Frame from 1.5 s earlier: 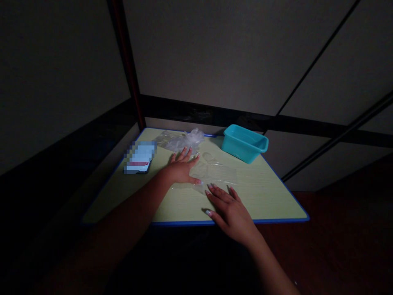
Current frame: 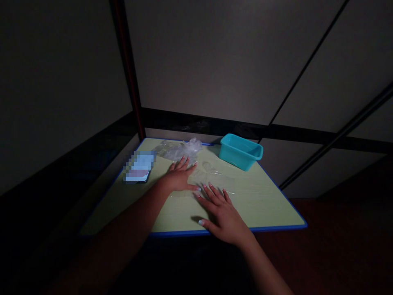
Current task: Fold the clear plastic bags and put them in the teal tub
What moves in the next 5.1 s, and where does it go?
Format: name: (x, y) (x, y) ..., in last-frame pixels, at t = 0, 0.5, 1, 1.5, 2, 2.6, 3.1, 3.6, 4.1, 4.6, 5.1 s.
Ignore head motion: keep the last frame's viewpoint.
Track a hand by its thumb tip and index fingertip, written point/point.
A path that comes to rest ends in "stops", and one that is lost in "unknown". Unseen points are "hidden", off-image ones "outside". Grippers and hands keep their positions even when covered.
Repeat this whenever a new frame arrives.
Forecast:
left hand: (198, 190)/(196, 164) (200, 188)/(197, 164) (201, 193)/(199, 167) (200, 191)/(198, 168) (199, 203)/(197, 170) (203, 183)/(198, 169) (198, 195)/(192, 166) (197, 201)/(193, 167) (198, 200)/(194, 168) unknown
right hand: (200, 223)/(197, 195) (200, 223)/(198, 193) (201, 225)/(201, 192) (200, 229)/(198, 198) (200, 229)/(197, 199) (201, 226)/(199, 198) (202, 221)/(201, 194) (200, 226)/(199, 198) (212, 225)/(212, 197) (211, 226)/(212, 198) (229, 219)/(225, 196)

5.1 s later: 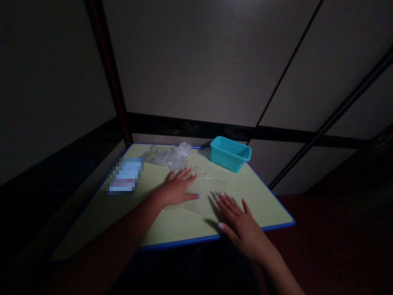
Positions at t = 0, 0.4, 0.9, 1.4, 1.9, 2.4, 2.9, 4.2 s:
left hand: (199, 197)/(197, 175) (201, 206)/(205, 183) (200, 202)/(204, 181) (200, 198)/(202, 180) (199, 199)/(202, 179) (200, 199)/(204, 180) (196, 192)/(198, 180) (197, 194)/(201, 182)
right hand: (221, 224)/(215, 200) (200, 170)/(203, 166) (197, 171)/(201, 168) (200, 166)/(202, 172) (201, 173)/(203, 173) (203, 172)/(203, 173) (202, 176)/(202, 177) (206, 179)/(208, 176)

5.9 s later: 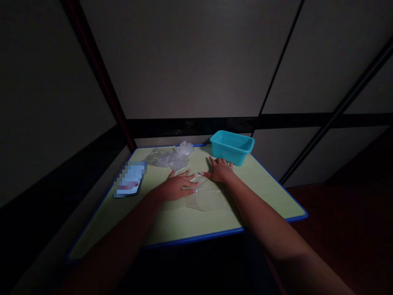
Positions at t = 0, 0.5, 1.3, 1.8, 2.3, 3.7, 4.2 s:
left hand: (194, 192)/(200, 185) (199, 193)/(201, 175) unknown
right hand: (201, 172)/(210, 156) (200, 171)/(207, 157) (203, 184)/(195, 171) (208, 184)/(207, 171) (207, 181)/(205, 167) (215, 172)/(211, 164) (215, 175)/(213, 164)

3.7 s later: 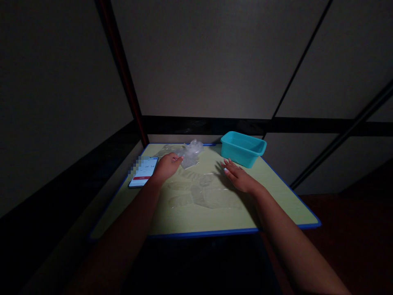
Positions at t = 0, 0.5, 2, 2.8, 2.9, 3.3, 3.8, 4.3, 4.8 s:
left hand: (184, 158)/(181, 162) (199, 176)/(199, 165) (196, 183)/(197, 165) (190, 176)/(182, 164) (191, 178)/(184, 162) (200, 188)/(199, 164) (208, 191)/(203, 188) (194, 226)/(204, 218) (197, 232)/(210, 214)
right hand: (225, 172)/(221, 164) (224, 175)/(222, 164) (224, 178)/(225, 165) (226, 174)/(226, 167) (227, 173)/(227, 168) (226, 174)/(228, 174) (222, 176)/(225, 179) stops

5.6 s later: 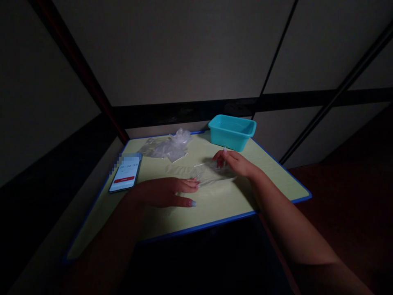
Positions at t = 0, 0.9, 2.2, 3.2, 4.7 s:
flat clear plastic bag: (200, 177) (198, 173) (189, 174) (202, 171) (203, 172)
left hand: (194, 208)/(202, 193) (192, 182)/(201, 176) (177, 166)/(171, 177) (191, 168)/(191, 171) (191, 170)/(189, 172)
right hand: (222, 151)/(214, 162) (205, 171)/(203, 162) (200, 167)/(200, 169) (211, 156)/(217, 164) (217, 164)/(221, 167)

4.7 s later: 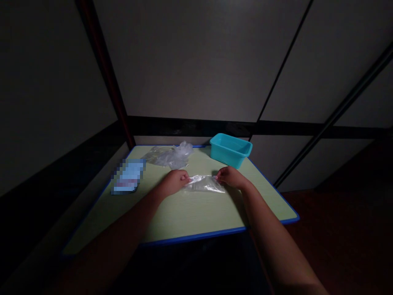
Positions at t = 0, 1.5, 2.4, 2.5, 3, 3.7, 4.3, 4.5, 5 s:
left hand: (191, 180)/(188, 183) (189, 175)/(188, 179) (188, 175)/(186, 178) (187, 175)/(185, 178) (187, 174)/(186, 174) (201, 195)/(206, 180) stops
right hand: (215, 177)/(218, 181) (216, 175)/(217, 178) (215, 174)/(217, 175) (216, 174)/(217, 174) (216, 174)/(217, 174) (216, 174)/(216, 174) (218, 182)/(217, 176) (218, 185)/(217, 177) (221, 169)/(222, 168)

